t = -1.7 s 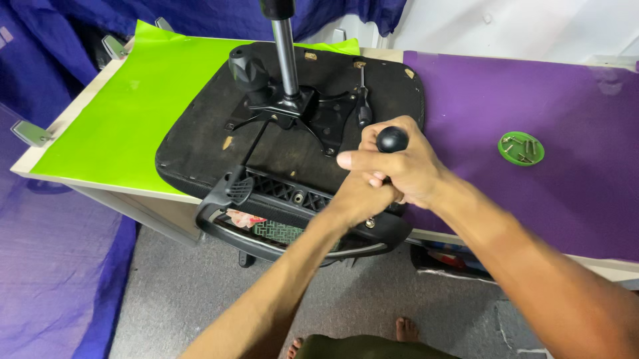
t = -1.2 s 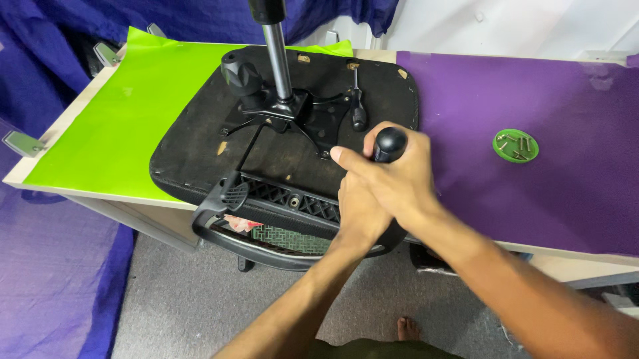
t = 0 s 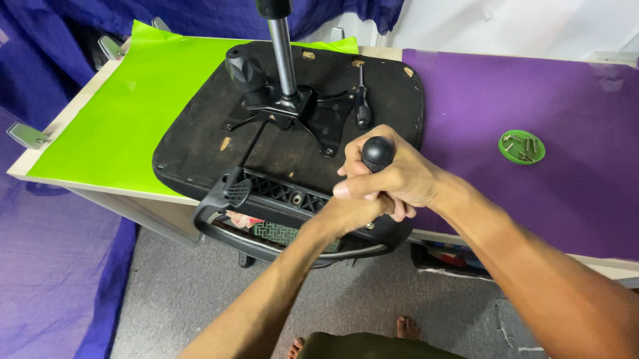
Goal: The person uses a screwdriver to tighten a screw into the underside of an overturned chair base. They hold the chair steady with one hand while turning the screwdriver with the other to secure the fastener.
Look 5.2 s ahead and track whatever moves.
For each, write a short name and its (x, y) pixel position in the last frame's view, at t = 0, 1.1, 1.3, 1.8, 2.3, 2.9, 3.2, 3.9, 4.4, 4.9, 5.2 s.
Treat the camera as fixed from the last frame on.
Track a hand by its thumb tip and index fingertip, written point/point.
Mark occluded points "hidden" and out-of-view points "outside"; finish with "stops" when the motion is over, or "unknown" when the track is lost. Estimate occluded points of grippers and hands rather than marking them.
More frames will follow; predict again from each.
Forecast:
flathead screwdriver with black handle: (375, 172) (377, 162) (377, 166) (378, 159) (378, 157) (380, 162) (374, 162) (373, 163) (377, 164) (379, 161) (378, 170)
left hand: (391, 205)/(403, 207) (398, 175)/(391, 168) (392, 205)/(403, 205) (398, 171)/(386, 165) (400, 177)/(397, 170) (396, 193)/(401, 194) (391, 174)/(384, 167) (396, 174)/(387, 162) (400, 186)/(406, 184) (395, 183)/(398, 180) (390, 202)/(401, 206)
right hand: (340, 193)/(373, 182) (332, 155)/(366, 167) (339, 179)/(372, 184) (334, 153)/(365, 163) (334, 161)/(358, 155) (342, 178)/(376, 170) (327, 166)/(361, 168) (325, 163)/(353, 157) (338, 173)/(368, 171) (335, 168)/(372, 167) (345, 187)/(386, 174)

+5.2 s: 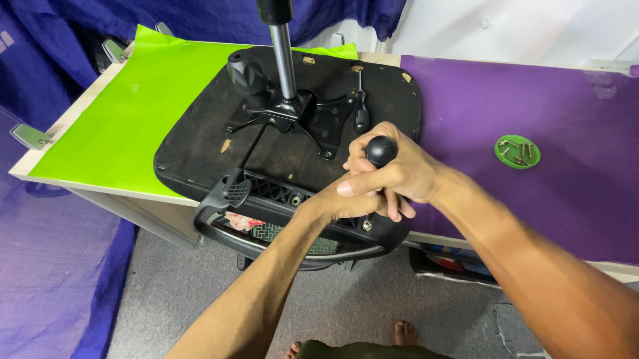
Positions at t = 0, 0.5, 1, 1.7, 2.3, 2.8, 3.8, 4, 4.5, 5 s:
flathead screwdriver with black handle: hidden (379, 179) (404, 184) (414, 211) (387, 187) (448, 151) (367, 153) (368, 151) (358, 126) (358, 126)
screwdriver with thick textured black grip: (360, 106) (360, 106) (360, 106) (360, 106) (360, 106) (360, 106) (337, 124) (345, 128) (357, 162) (373, 147)
left hand: (389, 203)/(400, 207) (382, 210)/(379, 181) (364, 226)/(366, 218) (370, 226)/(365, 218) (381, 178)/(389, 181) (357, 172)/(360, 162) (351, 155)/(347, 138) (354, 150)/(346, 138) (351, 156)/(354, 152) (339, 134)/(356, 148)
right hand: (345, 186)/(385, 174) (344, 157)/(371, 155) (385, 132)/(409, 132) (379, 187)/(389, 185) (375, 153)/(386, 136) (497, 127)/(474, 142) (363, 188)/(371, 157) (370, 187)/(378, 154) (380, 181)/(399, 140) (357, 151)/(362, 133)

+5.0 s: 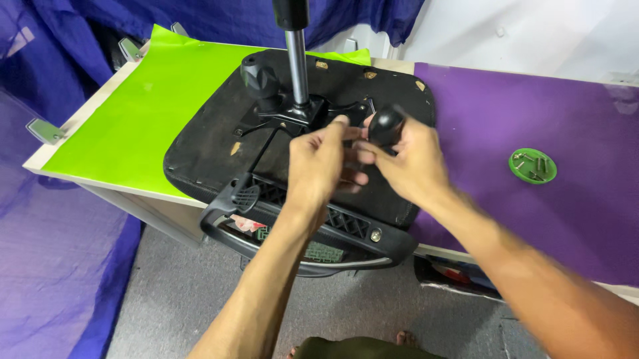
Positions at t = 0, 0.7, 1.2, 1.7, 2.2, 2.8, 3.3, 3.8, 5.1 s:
screwdriver with thick textured black grip: (377, 138) (374, 158) (372, 163) (382, 170) (370, 161) (374, 168) (379, 158) (377, 155) (375, 163)
left hand: (343, 128)/(359, 142) (378, 199)/(361, 209) (375, 200)/(373, 203) (380, 205)/(374, 203) (376, 195)/(361, 206) (396, 198)/(389, 182) (399, 187)/(388, 168) (400, 194)/(405, 193) (399, 189)/(400, 187)
right hand: (360, 144)/(365, 127) (353, 165)/(363, 154) (351, 172)/(365, 164) (344, 160)/(367, 168) (341, 153)/(356, 143) (337, 162)/(368, 178) (333, 145)/(362, 141) (340, 148)/(365, 165) (340, 177)/(367, 176)

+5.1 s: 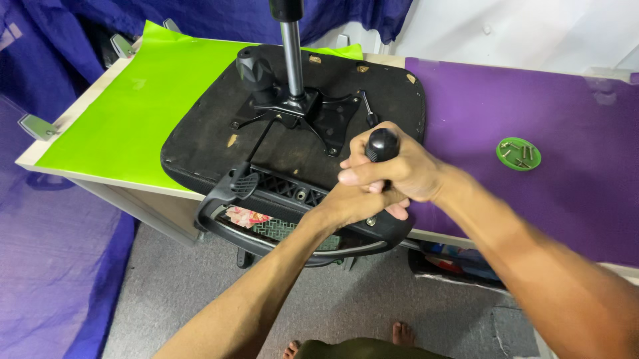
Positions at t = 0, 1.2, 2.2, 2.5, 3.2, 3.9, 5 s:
left hand: (402, 191)/(402, 189) (396, 188)/(397, 185) (401, 198)/(396, 186) (396, 183)/(392, 175) (400, 175)/(391, 168) (399, 194)/(400, 195) (392, 183)/(400, 176)
right hand: (344, 179)/(371, 178) (344, 176)/(361, 175) (344, 174)/(372, 179) (348, 147)/(361, 139) (337, 153)/(363, 160) (342, 165)/(368, 172) (380, 163)/(359, 135)

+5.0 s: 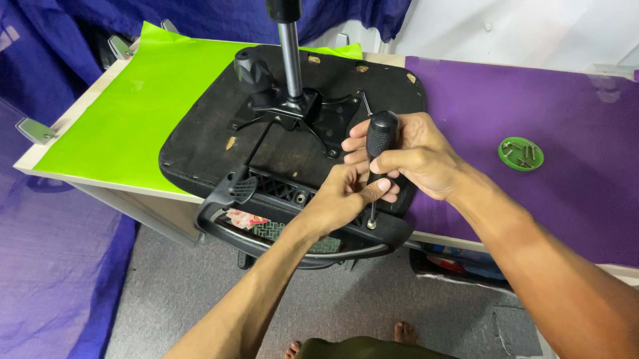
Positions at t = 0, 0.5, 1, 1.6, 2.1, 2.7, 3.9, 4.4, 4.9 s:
left hand: (388, 183)/(396, 176) (394, 185)/(389, 185) (390, 186)/(380, 189) (395, 196)/(385, 187) (393, 194)/(394, 187) (389, 189)/(386, 190) (391, 194)/(385, 196) (385, 189)/(380, 193) (382, 198)/(380, 194)
right hand: (376, 163)/(354, 135) (374, 173)/(361, 144) (360, 166)/(365, 132) (361, 180)/(358, 151) (365, 181)/(358, 159) (356, 171)/(363, 142) (373, 184)/(359, 156) (362, 171)/(368, 150) (354, 183)/(355, 154)

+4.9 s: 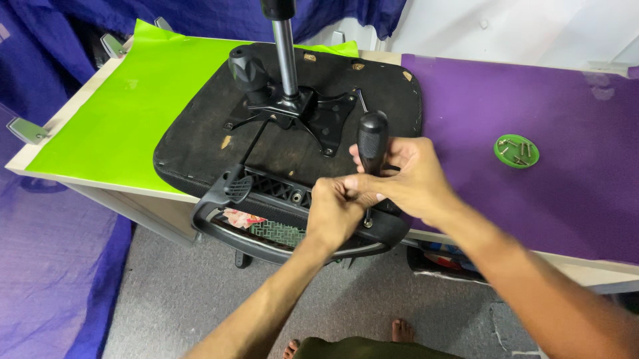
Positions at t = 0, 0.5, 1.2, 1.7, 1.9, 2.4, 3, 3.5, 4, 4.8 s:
screwdriver with thick textured black grip: (371, 162) (378, 163) (369, 167) (371, 159) (377, 172) (375, 159) (366, 159) (371, 155) (384, 155) (364, 153)
left hand: (381, 196)/(379, 193) (384, 197)/(382, 196) (380, 199)/(367, 204) (378, 194)/(381, 195) (381, 202)/(371, 205) (383, 199)/(380, 191) (379, 196)/(378, 192) (383, 197)/(382, 199) (386, 197)/(387, 195) (379, 191)/(362, 211)
right hand: (352, 182)/(354, 152) (376, 189)/(352, 160) (375, 192)/(355, 166) (357, 178)/(367, 159) (373, 197)/(357, 175) (358, 182)/(365, 153) (357, 182)/(359, 161) (354, 186)/(356, 154) (367, 184)/(358, 162) (364, 170)/(368, 149)

